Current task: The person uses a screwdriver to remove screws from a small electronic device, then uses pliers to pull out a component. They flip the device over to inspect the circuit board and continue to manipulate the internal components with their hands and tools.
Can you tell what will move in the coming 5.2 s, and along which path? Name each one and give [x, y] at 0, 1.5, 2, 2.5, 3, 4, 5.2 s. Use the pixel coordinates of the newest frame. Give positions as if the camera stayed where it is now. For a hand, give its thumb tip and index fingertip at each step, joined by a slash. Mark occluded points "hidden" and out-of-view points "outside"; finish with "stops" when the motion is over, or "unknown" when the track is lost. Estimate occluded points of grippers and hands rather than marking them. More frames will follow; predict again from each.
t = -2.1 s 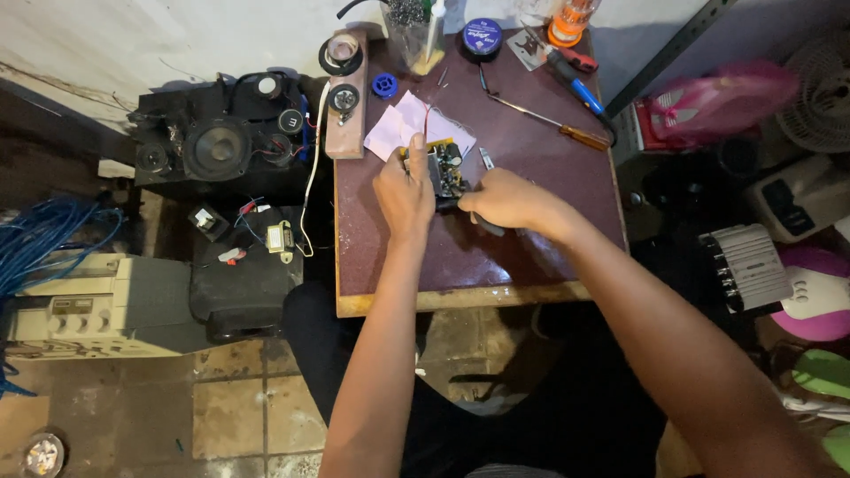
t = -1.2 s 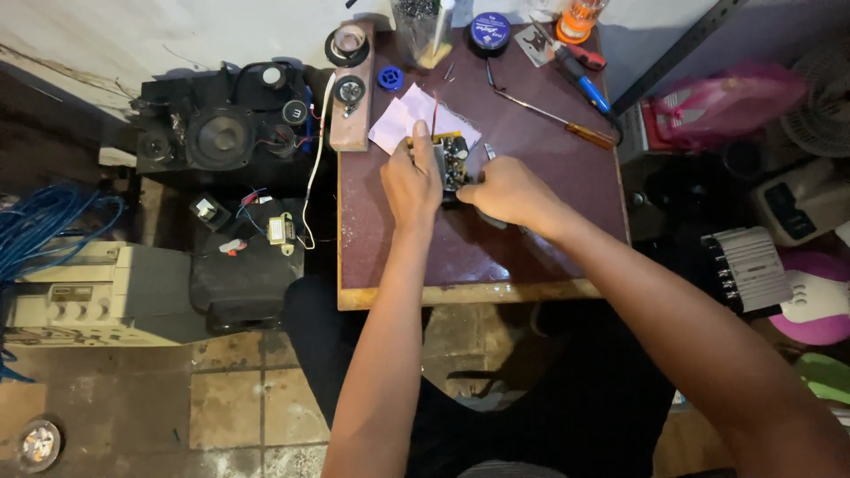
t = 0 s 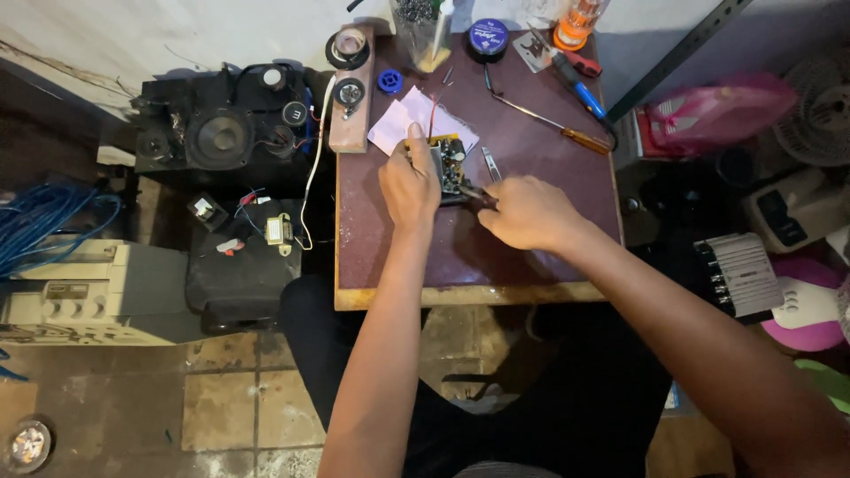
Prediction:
small dark-handled pliers: [483, 199] [464, 204] [471, 192] [463, 161] [472, 193] [465, 195] [480, 232]
left hand: [412, 130]/[424, 163] [410, 124]/[428, 155] [407, 125]/[426, 156] [409, 131]/[422, 165] [412, 127]/[425, 158] [409, 130]/[424, 162] [375, 127]/[418, 174]
right hand: [480, 217]/[492, 201] [467, 207]/[478, 197] [468, 198]/[479, 186] [470, 189]/[477, 187] [470, 199]/[473, 182] [465, 206]/[483, 191] [469, 237]/[486, 224]

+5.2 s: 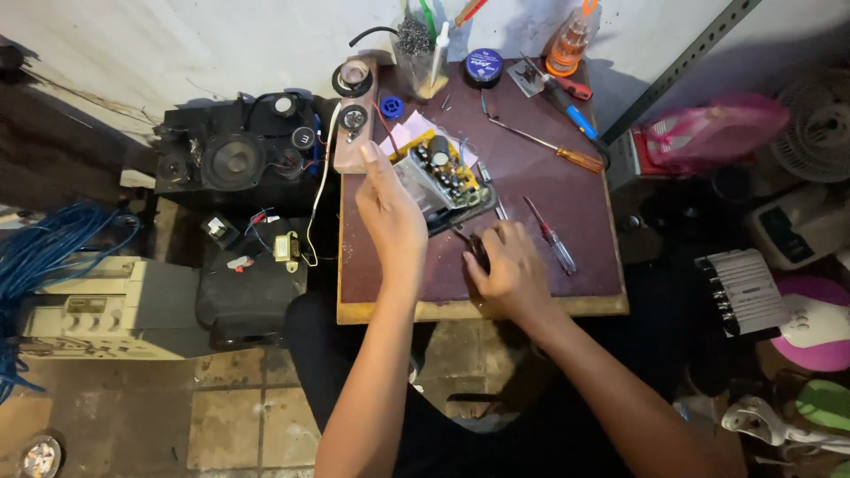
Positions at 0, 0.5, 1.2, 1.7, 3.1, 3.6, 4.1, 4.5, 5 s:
circuit board module with black faceplate: [441, 182] [456, 186] [454, 201] [444, 201] [389, 217] [402, 226] [449, 247] [474, 245] [488, 254]
left hand: [373, 152]/[414, 195] [385, 167]/[417, 202] [368, 186]/[422, 190] [354, 183]/[335, 163] [386, 179]/[399, 187] [406, 205]/[415, 194] [357, 219]/[440, 210] [398, 254]/[452, 158] [490, 245]/[482, 215]
right hand: [468, 254]/[484, 242] [463, 252]/[477, 239] [466, 255]/[476, 234] [464, 252]/[475, 228] [465, 255]/[476, 235] [469, 258]/[477, 237] [470, 337]/[475, 210] [487, 314]/[532, 190] [562, 212]/[513, 182]

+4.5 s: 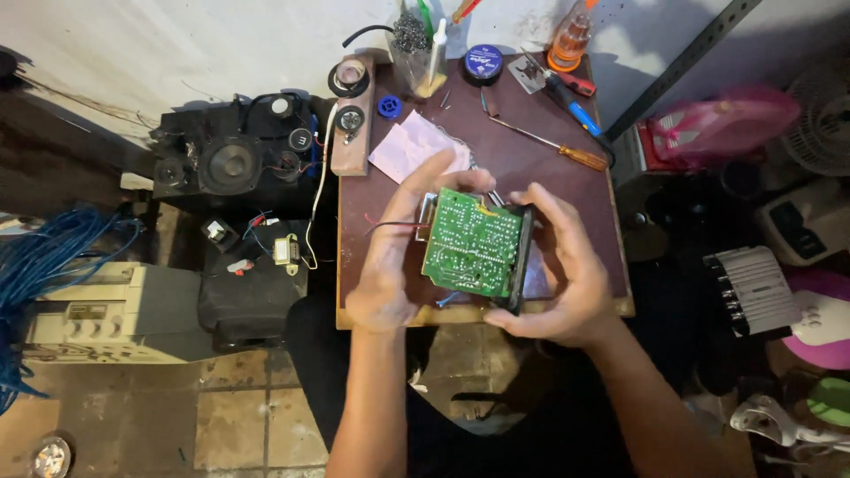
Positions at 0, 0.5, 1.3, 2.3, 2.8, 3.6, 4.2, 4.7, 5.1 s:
circuit board module with black faceplate: [474, 247] [490, 255] [498, 270] [512, 258] [515, 251] [495, 247] [496, 256] [495, 243] [497, 233]
left hand: [393, 261]/[451, 157] [491, 247]/[483, 215] [481, 209]/[467, 227] [509, 229]/[479, 215] [527, 262]/[507, 210] [477, 275]/[480, 222] [489, 284]/[482, 234] [480, 263]/[479, 208] [486, 250]/[482, 203]
right hand: [489, 316]/[534, 189] [566, 211]/[515, 180] [527, 196]/[509, 228] [548, 202]/[510, 195] [561, 193]/[514, 186] [512, 201]/[492, 194] [503, 206]/[481, 206] [501, 193]/[499, 225] [511, 179]/[501, 207]

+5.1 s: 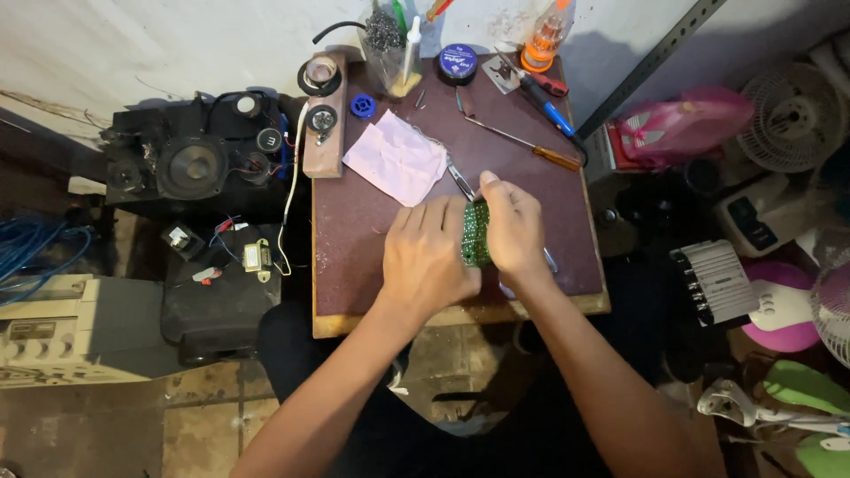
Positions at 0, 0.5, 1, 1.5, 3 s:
circuit board module with black faceplate: [474, 235] [488, 230] [508, 266] [517, 280] [431, 260]
left hand: [463, 252]/[458, 204] [497, 280]/[481, 190] [512, 319]/[494, 280] [487, 314]/[499, 306] [453, 303]/[449, 251]
right hand: [486, 179]/[477, 209] [512, 177]/[475, 176] [527, 196]/[471, 211] [549, 206]/[482, 238] [450, 262]/[466, 256]

